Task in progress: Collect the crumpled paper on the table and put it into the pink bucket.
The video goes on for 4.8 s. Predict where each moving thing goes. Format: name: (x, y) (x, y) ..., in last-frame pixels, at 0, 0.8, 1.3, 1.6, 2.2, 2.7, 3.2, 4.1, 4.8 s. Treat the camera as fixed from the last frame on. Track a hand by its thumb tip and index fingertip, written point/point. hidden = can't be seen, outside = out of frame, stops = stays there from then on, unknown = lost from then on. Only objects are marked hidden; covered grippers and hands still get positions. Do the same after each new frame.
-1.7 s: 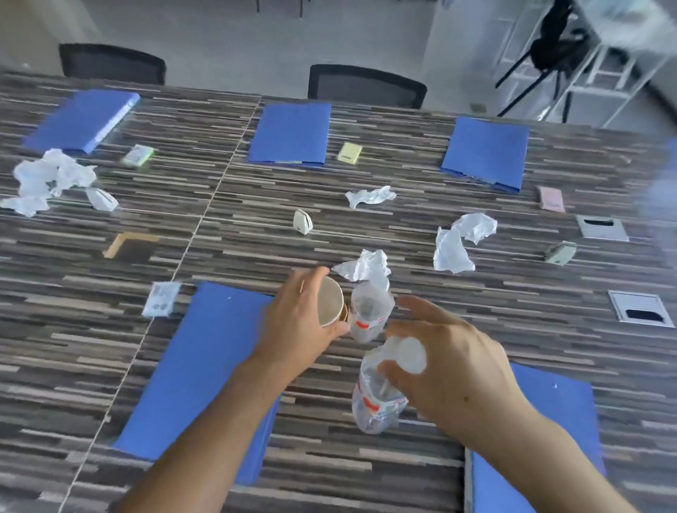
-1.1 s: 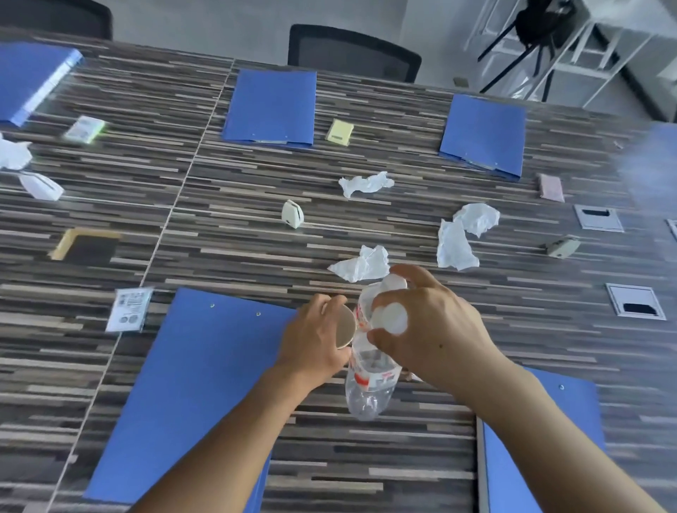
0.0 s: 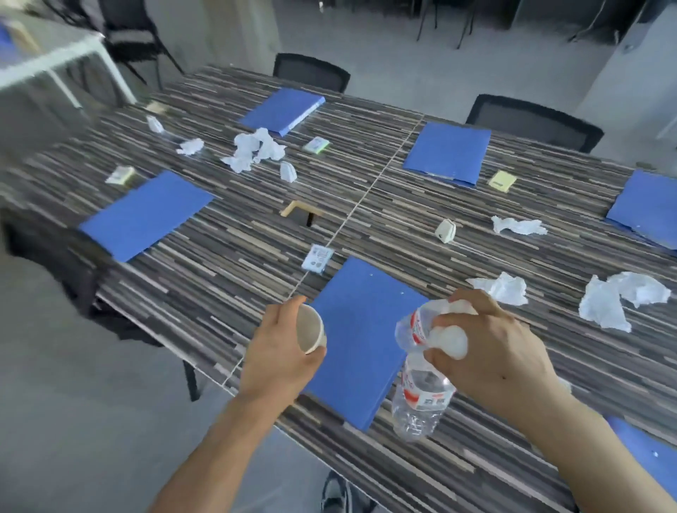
stacked paper cups: (309, 329) outside outside outside outside outside outside (128, 12) outside
bunch of empty plastic bottles: (425, 372) outside outside outside outside outside outside (120, 10) outside
left hand: (323, 345)/(303, 297) outside outside outside outside outside outside (126, 14)/(132, 3) outside
right hand: (430, 346)/(431, 328) outside outside outside outside outside outside (118, 9)/(127, 8) outside

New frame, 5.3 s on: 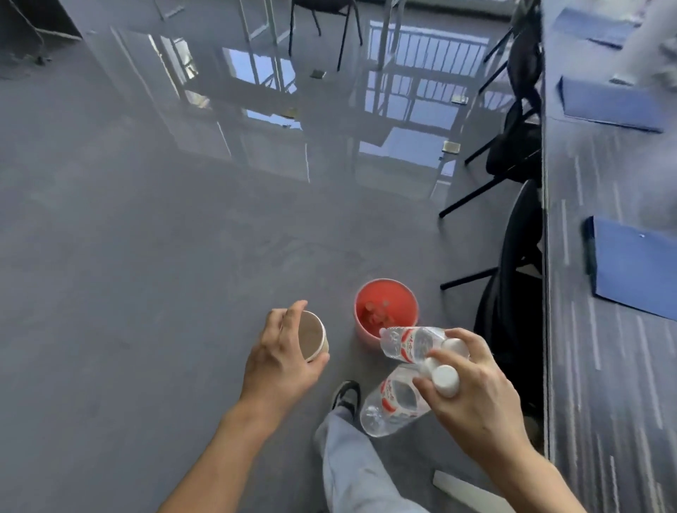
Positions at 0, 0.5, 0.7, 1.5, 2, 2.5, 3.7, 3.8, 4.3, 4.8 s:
stacked paper cups: (312, 336) (360, 219) (376, 218) (374, 288) (376, 289) (376, 289) (376, 289) (376, 289) (376, 289) hidden
bunch of empty plastic bottles: (406, 377) (413, 236) (413, 232) (394, 277) (397, 271) (390, 281) (393, 294) stops
left hand: (327, 347)/(303, 301) (361, 242)/(357, 210) (375, 240)/(378, 215) (361, 301)/(378, 291) (371, 283)/(371, 274) (374, 282)/(368, 283) (377, 285)/(369, 285) (376, 284)/(369, 285) (396, 227)/(398, 223) (454, 130)/(466, 120)
right hand: (413, 381)/(422, 363) (414, 260)/(425, 256) (411, 256)/(422, 253) (387, 290)/(398, 287) (392, 282)/(402, 282) (385, 281)/(393, 281) (421, 301)/(427, 319) (422, 306)/(428, 322) (414, 276)/(421, 274) (436, 201)/(448, 187)

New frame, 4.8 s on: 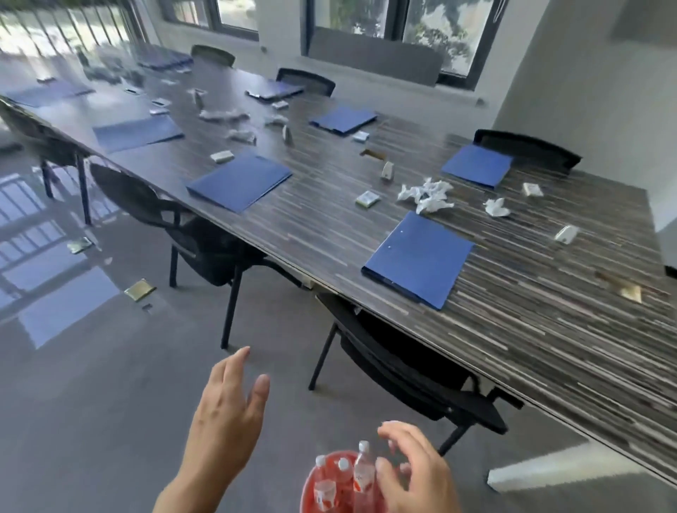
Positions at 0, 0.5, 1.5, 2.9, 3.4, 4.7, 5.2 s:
crumpled white paper: (433, 204) (433, 204) (433, 204) (427, 211) (475, 201) hidden hidden
crumpled white paper: (436, 188) (436, 188) (436, 188) (436, 188) (438, 190) (386, 177) (267, 152)
crumpled white paper: (496, 208) (496, 208) (496, 208) (496, 208) (496, 208) (421, 181) (338, 162)
left hand: (262, 377)/(247, 348) (290, 281)/(276, 255) (363, 162)/(370, 146) (413, 198)/(410, 196) (427, 176)/(435, 175) (390, 166)/(378, 164) (268, 139)/(263, 143)
right hand: (378, 471)/(369, 445) (419, 335)/(419, 310) (406, 211)/(415, 205) (413, 213)/(424, 212) (473, 195)/(480, 193) (414, 176)/(421, 185) (332, 158)/(334, 168)

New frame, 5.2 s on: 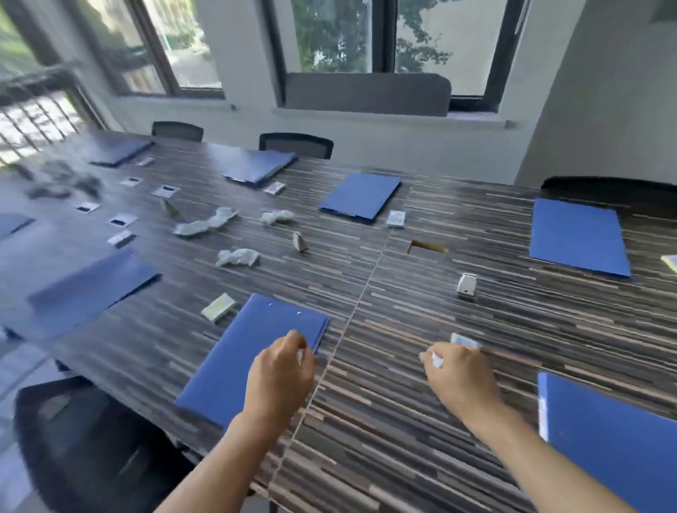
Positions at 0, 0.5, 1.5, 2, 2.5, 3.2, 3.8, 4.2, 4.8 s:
crumpled white paper: (301, 356) (91, 392) (29, 279) hidden hidden hidden hidden hidden hidden
crumpled white paper: (437, 360) (249, 366) (134, 284) (185, 259) hidden hidden hidden hidden hidden
crumpled white paper: (221, 217) (221, 217) (221, 217) (221, 217) (221, 217) (224, 218) (225, 231) (165, 237) (2, 241)
crumpled white paper: (238, 257) (238, 257) (238, 257) (238, 257) (240, 257) (251, 220) hidden hidden hidden
crumpled white paper: (277, 217) (277, 217) (277, 217) (277, 217) (277, 217) (277, 217) (244, 233) (187, 240) (66, 235)
left hand: (305, 352)/(298, 361) (81, 390)/(83, 381) (10, 274)/(19, 263) (116, 225)/(131, 217) (192, 231)/(198, 233) (210, 212)/(222, 205) (211, 227)/(213, 220) (156, 230)/(153, 229) outside
right hand: (425, 353)/(431, 370) (242, 367)/(240, 365) (120, 281)/(140, 277) (177, 251)/(196, 246) (225, 250)/(246, 247) (245, 216)/(260, 204) (235, 229)/(234, 229) (176, 234)/(172, 236) (49, 231)/(48, 240)

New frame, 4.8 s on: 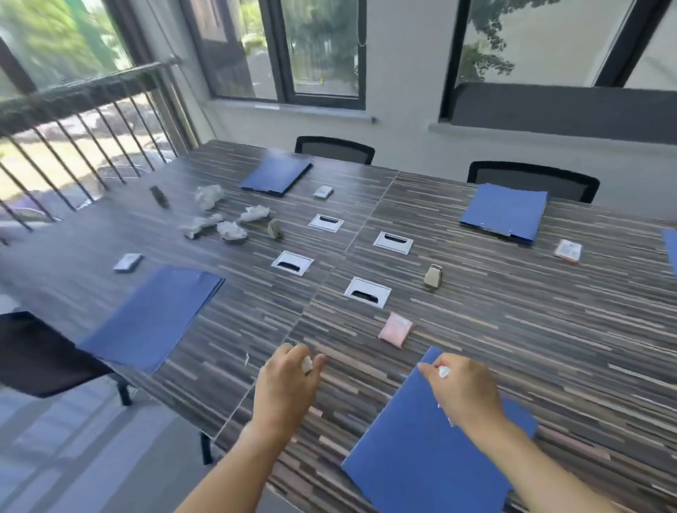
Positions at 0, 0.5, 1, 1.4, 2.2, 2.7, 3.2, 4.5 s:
crumpled white paper: (307, 365) (112, 357) (37, 327) (74, 261) hidden hidden hidden hidden
crumpled white paper: (443, 371) (249, 345) (156, 311) (157, 262) (215, 239) hidden hidden hidden
crumpled white paper: (232, 231) (232, 231) (232, 231) (232, 231) (232, 231) (216, 241) (242, 214) hidden
crumpled white paper: (209, 196) (209, 196) (209, 196) (209, 196) (209, 196) (209, 196) (212, 195) (184, 250)
crumpled white paper: (255, 214) (255, 214) (255, 214) (255, 214) (255, 214) (255, 214) (257, 209) (195, 284)
left hand: (322, 356)/(312, 367) (102, 350)/(104, 346) (21, 317)/(29, 314) (62, 251)/(69, 246) (178, 216)/(189, 208) (196, 232)/(191, 232) (201, 199)/(208, 185) (172, 241)/(159, 245)
right hand: (423, 365)/(436, 388) (231, 344)/(234, 352) (144, 312)/(142, 317) (149, 264)/(145, 265) (206, 232)/(218, 220) (210, 236)/(214, 240) (235, 211)/(248, 194) (177, 259)/(175, 273)

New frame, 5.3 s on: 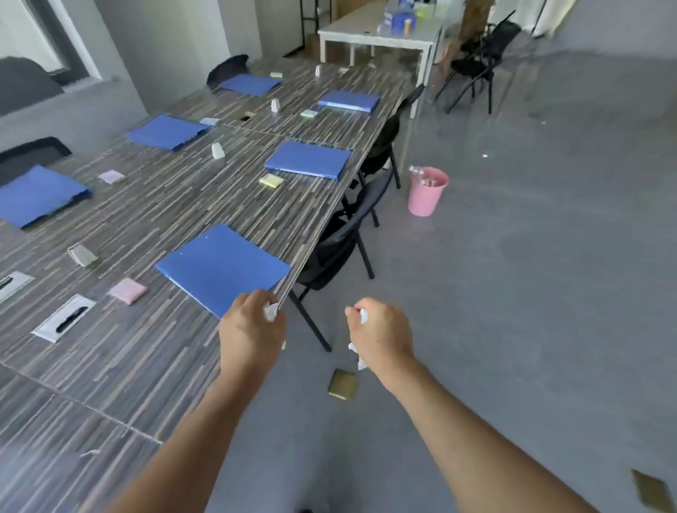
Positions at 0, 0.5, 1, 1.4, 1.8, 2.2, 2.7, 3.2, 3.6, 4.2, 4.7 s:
crumpled white paper: (271, 311) (388, 198) (440, 131) (454, 107) (455, 93) (451, 95) (442, 120) (435, 167) hidden hidden hidden
crumpled white paper: (362, 316) (462, 223) (479, 150) (480, 119) (478, 97) (476, 99) (463, 122) (444, 168) hidden hidden hidden
left hand: (272, 315)/(275, 306) (390, 194)/(394, 191) (442, 128)/(443, 125) (456, 104)/(457, 103) (457, 90)/(458, 90) (454, 91)/(454, 91) (446, 112)/(444, 115) (437, 162)/(431, 160) (442, 172)/(432, 170) (441, 166)/(433, 165) (439, 131)/(430, 128)
right hand: (352, 309)/(354, 323) (460, 209)/(455, 219) (481, 136)/(477, 144) (482, 108)/(482, 114) (478, 87)/(476, 89) (475, 89)/(475, 91) (462, 114)/(463, 117) (443, 158)/(443, 162) (438, 163)/(435, 168) (441, 156)/(439, 161) (444, 124)/(440, 123)

